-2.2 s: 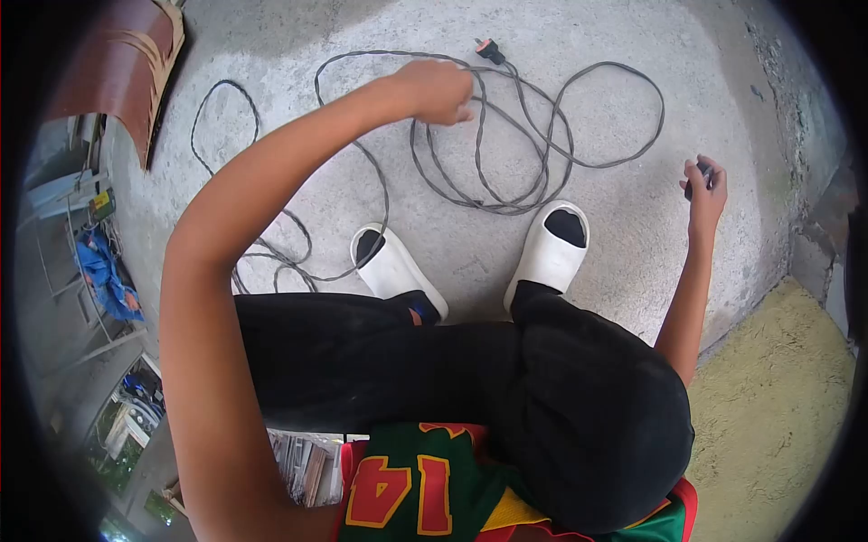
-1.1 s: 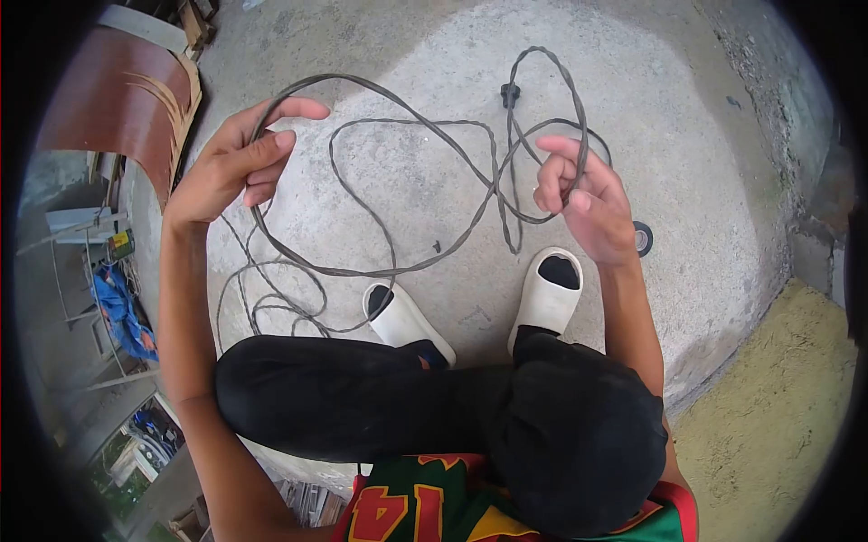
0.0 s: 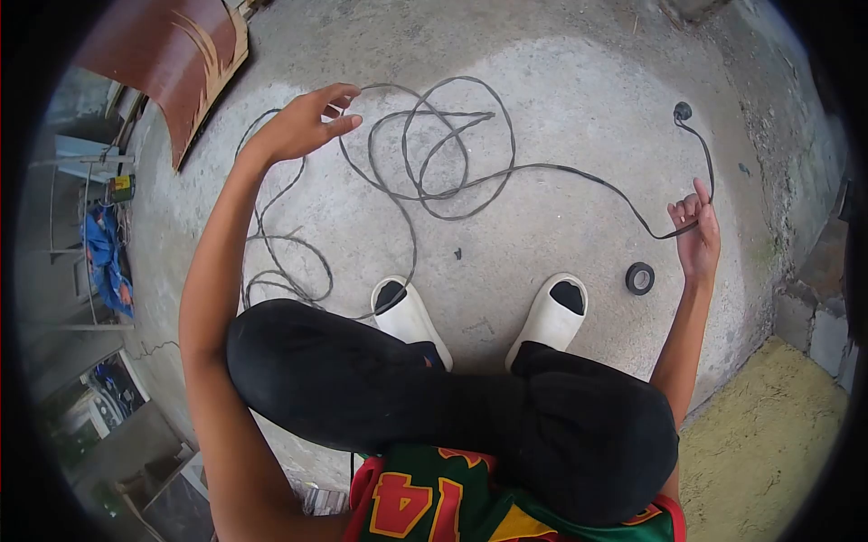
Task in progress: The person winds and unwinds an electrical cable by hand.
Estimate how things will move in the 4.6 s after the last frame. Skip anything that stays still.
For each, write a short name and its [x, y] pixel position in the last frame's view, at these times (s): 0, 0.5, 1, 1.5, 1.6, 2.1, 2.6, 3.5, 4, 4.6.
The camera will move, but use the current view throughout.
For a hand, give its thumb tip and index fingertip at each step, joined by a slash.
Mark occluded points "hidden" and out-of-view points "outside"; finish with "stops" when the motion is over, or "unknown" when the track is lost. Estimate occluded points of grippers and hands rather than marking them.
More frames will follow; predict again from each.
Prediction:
dark electrical cable with plug: [434, 169] [449, 188] [454, 185] [457, 180] [459, 180] [360, 281] [301, 300] [357, 219] [454, 149] [488, 145]
left hand: [361, 120]/[355, 92] [346, 314]/[347, 306] [380, 334]/[382, 325] [330, 298]/[330, 289] [321, 291]/[321, 283] [344, 296]/[345, 289] [282, 369]/[278, 361] [329, 289]/[354, 182] [376, 140]/[451, 189] [450, 206]/[460, 206]
right hand: [710, 209]/[691, 180] [697, 224]/[689, 208] [677, 200]/[670, 194] [653, 198]/[648, 193] [652, 200]/[648, 196] [670, 186]/[665, 180] [694, 175]/[686, 166] [414, 165]/[358, 145] [531, 120]/[520, 78] [555, 108]/[551, 73]

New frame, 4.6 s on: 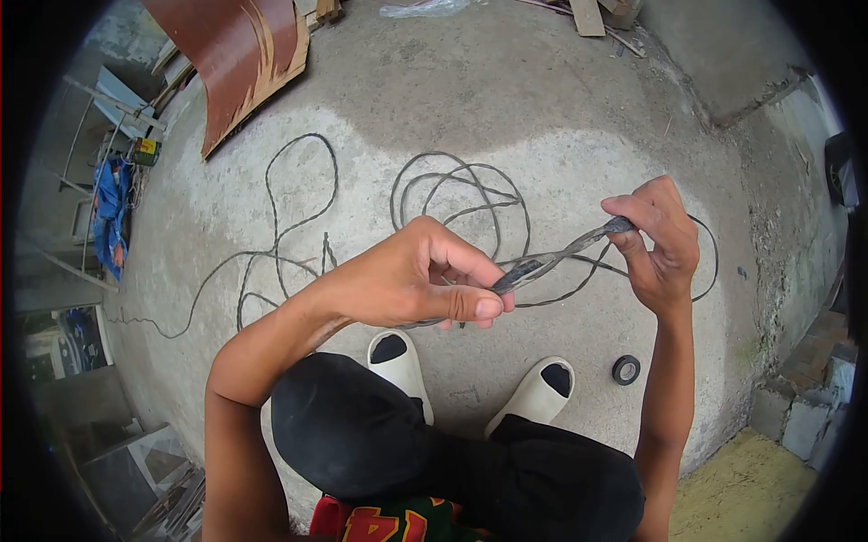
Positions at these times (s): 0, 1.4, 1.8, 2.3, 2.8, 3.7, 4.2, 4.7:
dark electrical cable with plug: [542, 262] [547, 291] [561, 291] [565, 300] [544, 290] [503, 257] [547, 230] [556, 521]
left hand: [508, 313]/[507, 307] [534, 244]/[522, 320] [537, 283]/[521, 326] [502, 316]/[518, 339] [475, 286]/[509, 335] [534, 145]/[590, 197] [426, 127]/[561, 193] [425, 537]/[528, 489]
right hand: [600, 236]/[606, 205] [594, 296]/[608, 276] [593, 301]/[610, 282] [622, 293]/[633, 270] [661, 292]/[658, 271] [622, 245]/[621, 217] [679, 219]/[661, 223] [730, 429]/[712, 365]

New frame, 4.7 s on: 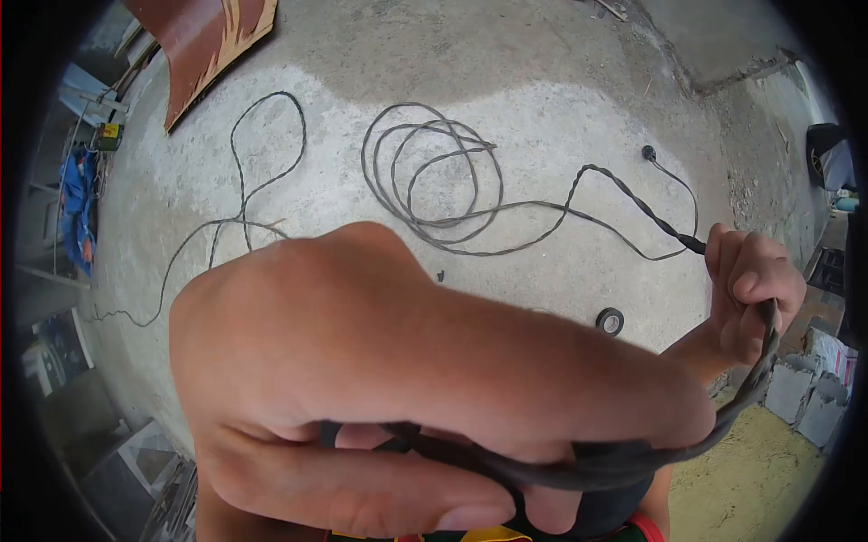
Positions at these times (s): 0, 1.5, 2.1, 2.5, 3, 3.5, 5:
dark electrical cable with plug: [665, 454] [467, 166] [461, 175] [504, 69] hidden hidden hidden
roll of black electrical tape: [610, 321] [581, 265] [401, 212] outside hidden hidden hidden
left hand: [479, 520]/[590, 430] [493, 202]/[495, 207] [405, 203]/[406, 203] outside unknown
right hand: [764, 352]/[735, 289] [573, 271]/[587, 245] [658, 175]/[668, 171] [790, 278]/[780, 294] unknown

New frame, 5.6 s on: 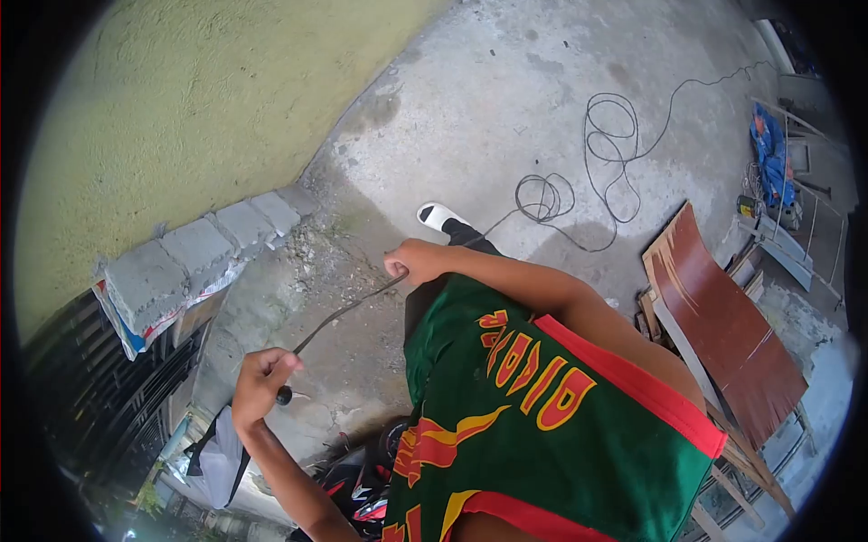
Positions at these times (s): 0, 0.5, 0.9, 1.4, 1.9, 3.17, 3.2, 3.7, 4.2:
dark electrical cable with plug: [536, 203] [499, 229] [281, 369] [260, 394] [281, 388] [238, 495] [239, 500] [269, 441] [250, 516]
left hand: [296, 357]/[294, 375] [219, 450]/[217, 431] [248, 432]/[258, 440] [248, 442]/[249, 432] [231, 484]/[242, 488] [251, 526]/[248, 521] [251, 526]/[248, 521] [259, 480]/[269, 483] [261, 539]/[261, 535]
right hand: [405, 284]/[401, 274] [411, 277]/[417, 268] [338, 317]/[342, 302] [364, 357]/[361, 347] [366, 307]/[367, 294] [311, 345]/[323, 333] [311, 345]/[323, 333] [254, 423]/[249, 409] [276, 355]/[280, 347]

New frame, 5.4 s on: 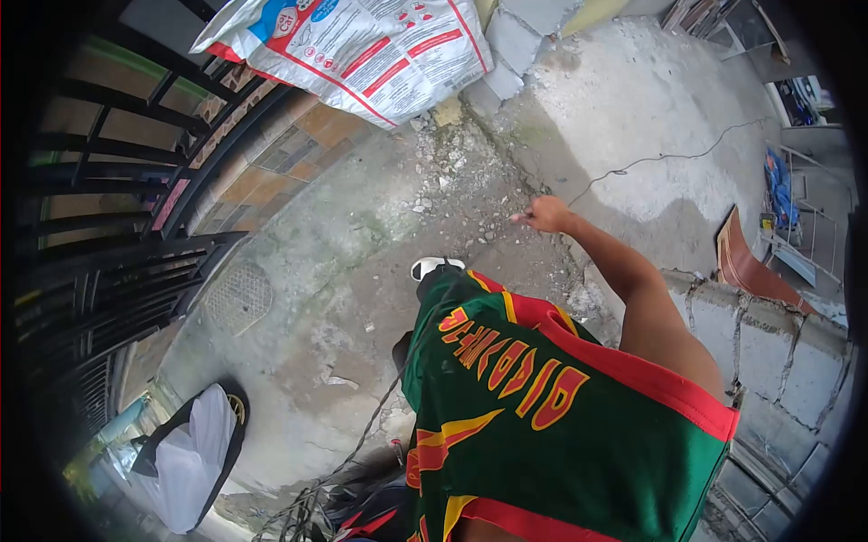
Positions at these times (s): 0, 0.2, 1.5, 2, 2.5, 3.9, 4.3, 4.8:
dark electrical cable with plug: hidden hidden hidden [172, 444] [160, 472] [121, 444] [114, 416] [100, 446]

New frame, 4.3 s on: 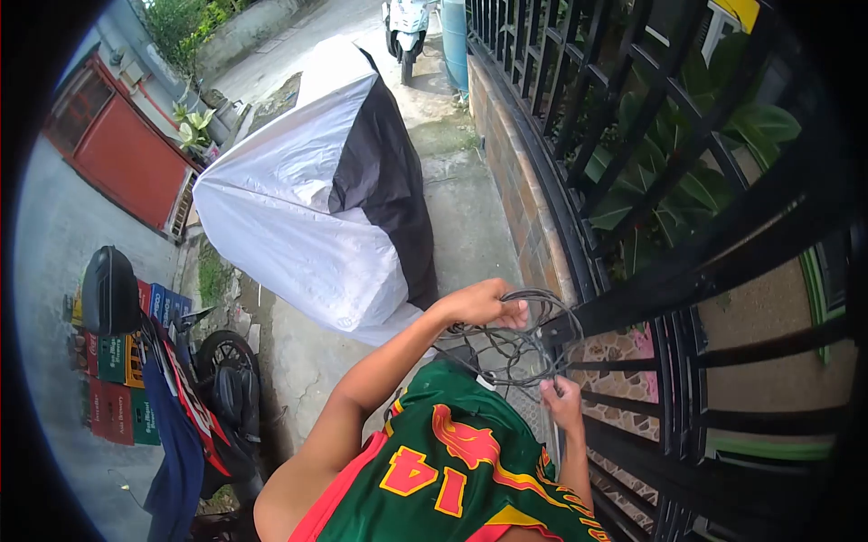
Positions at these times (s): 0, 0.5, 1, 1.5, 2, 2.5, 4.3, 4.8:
dark electrical cable with plug: [522, 339] [465, 65] [447, 15] [441, 13] outside outside outside outside
left hand: [528, 303]/[519, 319] [466, 62]/[468, 76] [450, 3]/[452, 13] [446, 1]/[446, 8] outside outside outside unknown
right hand: [540, 384]/[545, 395] [552, 304]/[558, 307] [534, 205]/[539, 210] [525, 116]/[529, 119] [477, 72]/[480, 75] [442, 15]/[457, 11] outside unknown

